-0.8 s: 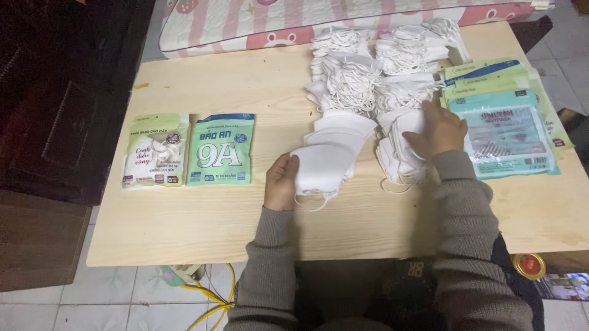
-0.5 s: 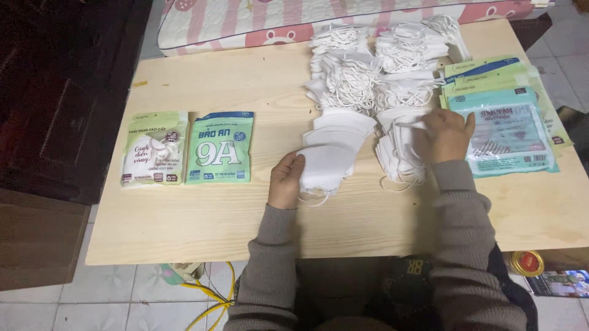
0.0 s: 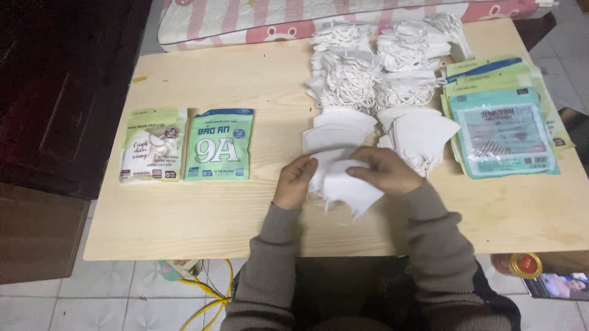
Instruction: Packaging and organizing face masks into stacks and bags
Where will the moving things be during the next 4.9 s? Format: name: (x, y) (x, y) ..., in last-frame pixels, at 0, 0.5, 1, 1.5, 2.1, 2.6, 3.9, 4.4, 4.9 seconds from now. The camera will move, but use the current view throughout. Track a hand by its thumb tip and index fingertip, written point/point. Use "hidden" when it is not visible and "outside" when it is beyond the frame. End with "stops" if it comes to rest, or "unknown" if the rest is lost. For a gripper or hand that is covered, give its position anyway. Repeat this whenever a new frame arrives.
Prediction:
small stack of white face masks: (329, 171) (336, 182) (327, 170) (322, 168) (299, 160) (307, 163) (339, 187) stops
white folded face mask: (427, 134) (427, 134) (427, 134) (427, 134) (413, 137) (409, 140) (347, 189) (338, 191) (343, 193)
left hand: (313, 158)/(319, 153) (317, 159)/(327, 156) (305, 158)/(308, 150) (297, 156)/(300, 148) (271, 150)/(273, 141) (281, 150)/(285, 143) (323, 162)/(330, 159) (320, 160)/(329, 156) (329, 166)/(333, 157)
right hand: (351, 171)/(348, 163) (336, 171)/(338, 167) (373, 141)/(371, 135) (406, 141)/(424, 108) (407, 138)/(412, 130) (412, 134)/(416, 131) (337, 166)/(334, 160) (333, 163)/(331, 160) (334, 161)/(331, 159)

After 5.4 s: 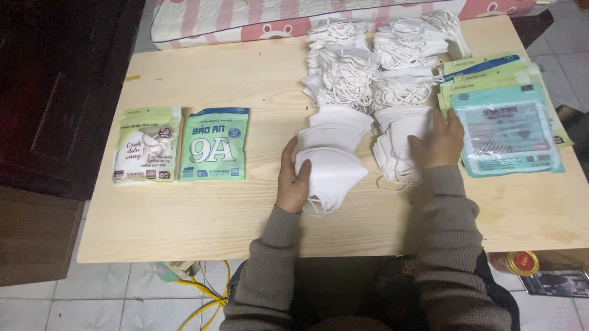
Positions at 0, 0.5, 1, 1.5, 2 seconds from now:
white folded face mask: (411, 137) (411, 137) (409, 141) (401, 131) (336, 171)
left hand: (305, 158)/(295, 137) (307, 161)/(320, 152) (308, 161)/(319, 151) (310, 161)/(318, 151) (308, 161)/(312, 151)
right hand: (412, 137)/(433, 109) (417, 138)/(427, 125) (430, 134)/(427, 132) (424, 123)/(427, 119) (353, 153)/(353, 146)

